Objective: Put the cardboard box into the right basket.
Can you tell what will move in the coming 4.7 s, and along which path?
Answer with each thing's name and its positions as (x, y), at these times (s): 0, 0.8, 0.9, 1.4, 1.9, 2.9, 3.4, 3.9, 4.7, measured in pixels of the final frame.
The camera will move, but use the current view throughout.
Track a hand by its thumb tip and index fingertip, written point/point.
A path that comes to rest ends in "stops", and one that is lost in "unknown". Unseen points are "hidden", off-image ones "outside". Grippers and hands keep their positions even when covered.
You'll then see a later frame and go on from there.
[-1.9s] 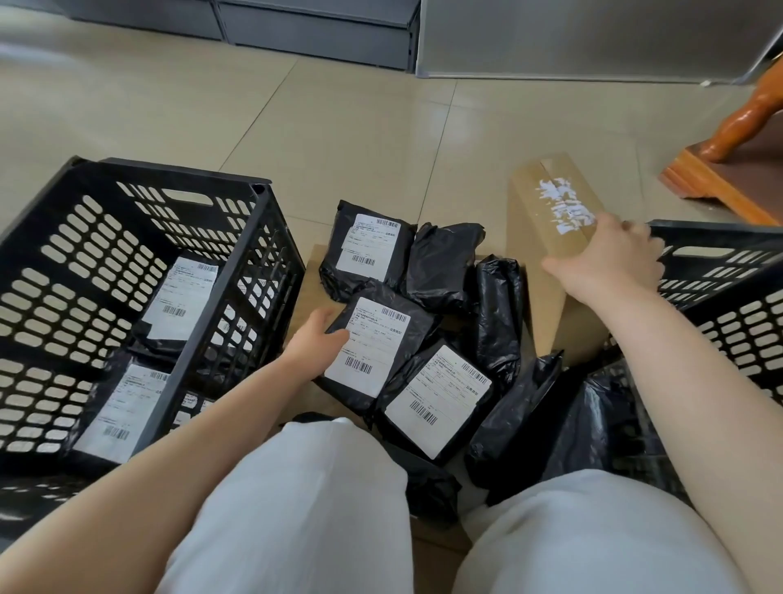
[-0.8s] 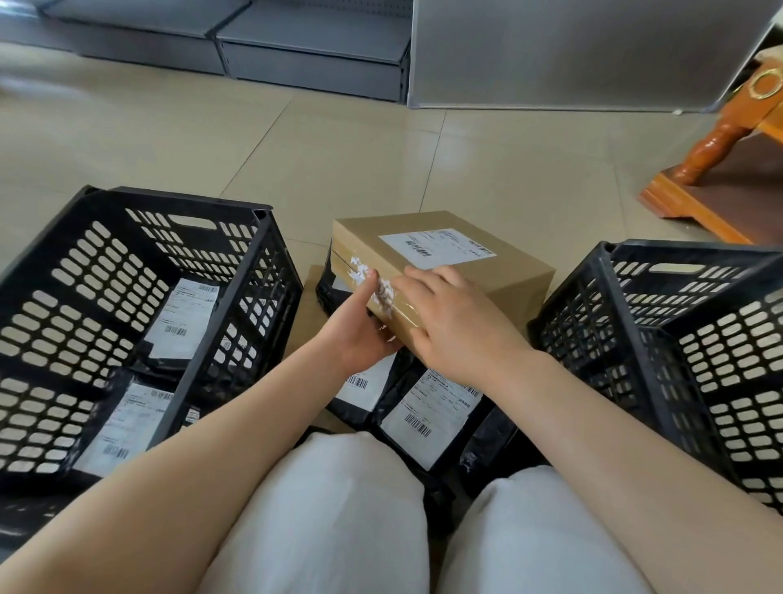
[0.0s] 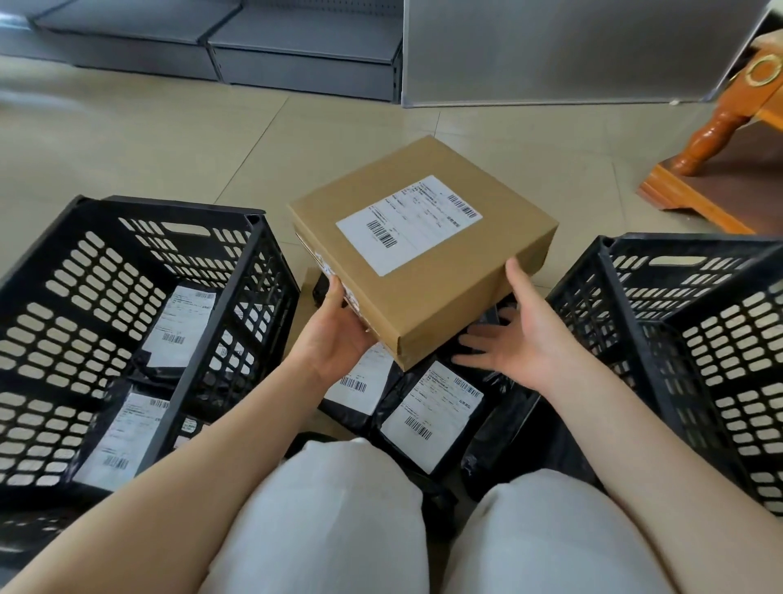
brown cardboard box with label: (422, 242) (586, 252) (642, 260) outside outside (679, 376) (678, 382) (664, 370) (673, 365)
left hand: (340, 272)/(373, 267) (450, 255)/(472, 255) (494, 249)/(507, 240) (688, 275)/(663, 287) (758, 322)/(671, 299) (673, 387)/(642, 314) (675, 385)/(645, 313) (672, 386)/(643, 313) (588, 342)/(575, 286)
right hand: (500, 259)/(492, 289) (698, 271)/(666, 273) (765, 268)/(730, 276) outside outside (769, 397)/(763, 422) (725, 415)/(709, 433) (662, 414)/(669, 419) (752, 349)/(747, 355)

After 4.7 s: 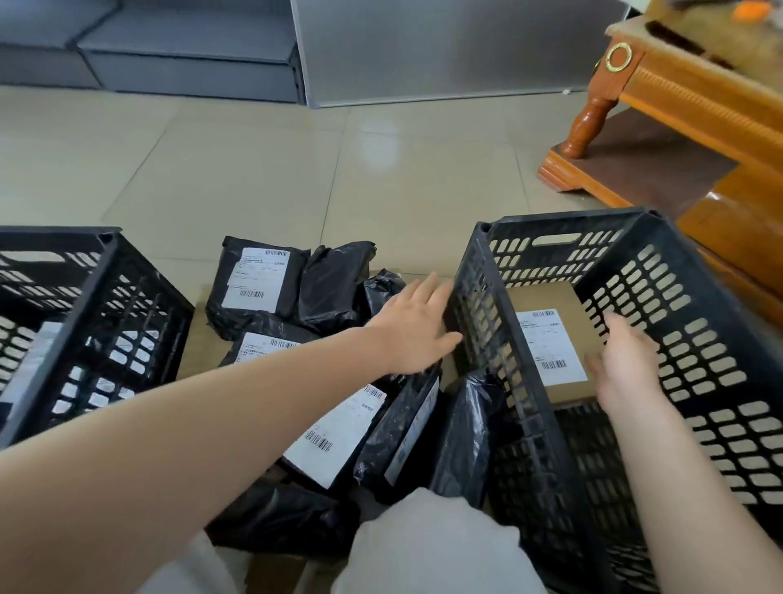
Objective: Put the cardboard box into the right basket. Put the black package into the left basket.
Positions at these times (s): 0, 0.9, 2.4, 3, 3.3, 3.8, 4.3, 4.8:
black package with white label: (399, 429) (394, 428) (331, 394) (307, 328) (287, 307) (167, 280) outside outside
left hand: (459, 329)/(447, 274) (266, 290)/(269, 281) (332, 393)/(333, 376) (284, 328)/(301, 320) (265, 317)/(279, 305) (149, 302)/(159, 292) outside outside
right hand: (610, 316)/(612, 322) (418, 353)/(434, 330) (390, 314)/(391, 318) (338, 337)/(347, 349) (328, 313)/(334, 310) (224, 278)/(232, 270) (37, 326)/(76, 302) (29, 389)/(54, 320)

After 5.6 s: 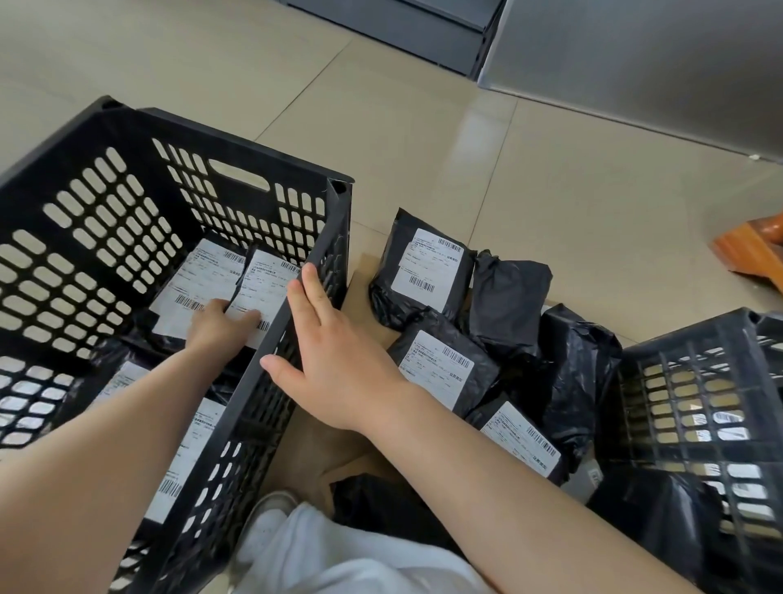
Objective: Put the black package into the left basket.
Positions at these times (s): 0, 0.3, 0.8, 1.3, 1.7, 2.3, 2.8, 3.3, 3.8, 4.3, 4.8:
black package with white label: (438, 370) (438, 370) (438, 370) (438, 370) (438, 370) (430, 395) (433, 399) (451, 401) (471, 366) (488, 311) (401, 242)
left hand: (256, 309)/(225, 306) (233, 311)/(244, 319) (248, 258)/(238, 259) (355, 225)/(348, 201) (408, 329)/(386, 298) (391, 401)/(356, 374) (400, 418)/(376, 406) (421, 417)/(400, 399) (413, 381)/(412, 365) (405, 334)/(410, 325) (323, 293)/(320, 270)
right hand: (266, 352)/(295, 276) (270, 348)/(298, 274) (279, 328)/(304, 272) (469, 266)/(477, 244) (602, 296)/(584, 284) (577, 316)/(558, 322) (568, 319)/(554, 338) (563, 324)/(550, 344) (538, 343)/(561, 376) (511, 319)/(499, 311) (432, 251)/(418, 256)

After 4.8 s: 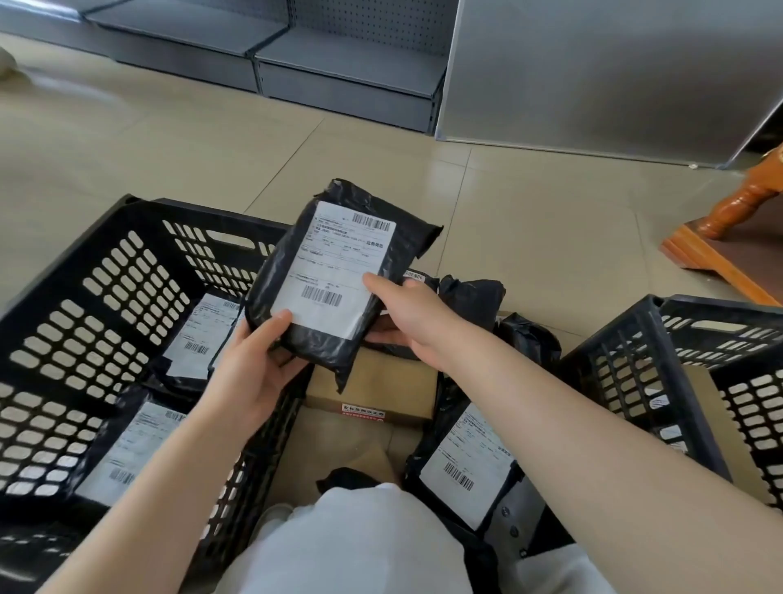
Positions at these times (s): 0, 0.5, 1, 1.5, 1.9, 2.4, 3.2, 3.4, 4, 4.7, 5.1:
black package with white label: (336, 272) (185, 264) (189, 320) (183, 328) (191, 326) (201, 322) stops
black package with overlapping labels: (355, 481) (355, 481) (355, 481) (355, 481) (355, 481) (355, 481) (355, 481) (355, 481) (355, 481) (457, 537) (447, 525)
left hand: (288, 316)/(288, 301) (156, 312)/(161, 305) (156, 351)/(153, 354) (155, 349)/(140, 365) (196, 366)/(154, 362) (205, 360)/(168, 360) (218, 308)/(200, 292) (266, 290)/(256, 263) (423, 409)/(420, 389) (391, 491)/(409, 490) (402, 465)/(405, 473)
right hand: (362, 276)/(358, 281) (282, 364)/(276, 317) (273, 362)/(273, 317) (271, 368)/(273, 316) (269, 367)/(272, 313) (269, 367)/(272, 314) (299, 355)/(292, 306) (334, 338)/(329, 288) (451, 344)/(458, 297) (457, 349)/(460, 316) (457, 354)/(459, 322)

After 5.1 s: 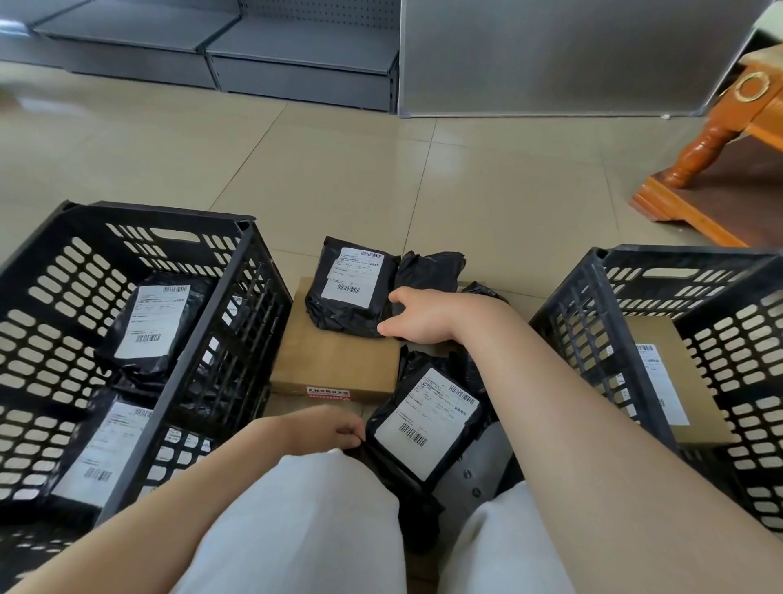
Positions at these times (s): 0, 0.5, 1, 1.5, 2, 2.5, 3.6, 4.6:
black package with overlapping labels: (398, 490) (353, 427) (334, 413) (345, 389) (363, 389) (321, 341) (139, 298) (112, 391)
left hand: (355, 438)/(359, 446) (356, 360)/(343, 374) (326, 341)/(318, 360) (337, 314)/(333, 331) (352, 406)/(357, 352) (320, 361)/(315, 328) (129, 308)/(137, 281) (99, 396)/(111, 402)
right hand: (384, 322)/(393, 293) (373, 347)/(382, 329) (387, 419)/(366, 356) (386, 378)/(367, 334) (389, 349)/(369, 307) (356, 305)/(408, 291) (213, 296)/(214, 310) (226, 393)/(177, 369)

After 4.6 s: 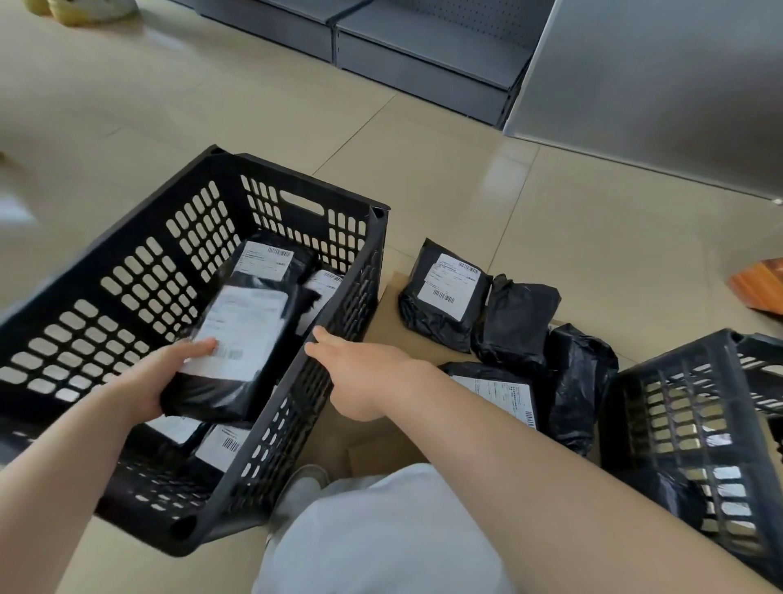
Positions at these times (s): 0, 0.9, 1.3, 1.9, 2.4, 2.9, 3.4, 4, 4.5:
black package with overlapping labels: (239, 343) (241, 405) (244, 403) (248, 396) stops
black package with white label: (493, 402) (493, 402) (493, 402) (493, 402) (493, 402) (501, 416) (495, 427) (479, 371) (487, 343)
left hand: (219, 342)/(219, 349) (240, 425)/(225, 394) (251, 433)/(217, 367) (264, 376)/(239, 339) (412, 317)/(402, 282) (456, 411)/(438, 392) (448, 421)/(443, 426) (437, 376)/(447, 372) (448, 378)/(457, 367)
right hand: (357, 379)/(309, 340) (369, 385)/(310, 342) (365, 383)/(311, 340) (401, 377)/(380, 325) (498, 372)/(494, 331) (520, 385)/(514, 349) (520, 386)/(514, 358) (557, 385)/(548, 384) (549, 348)/(550, 342)

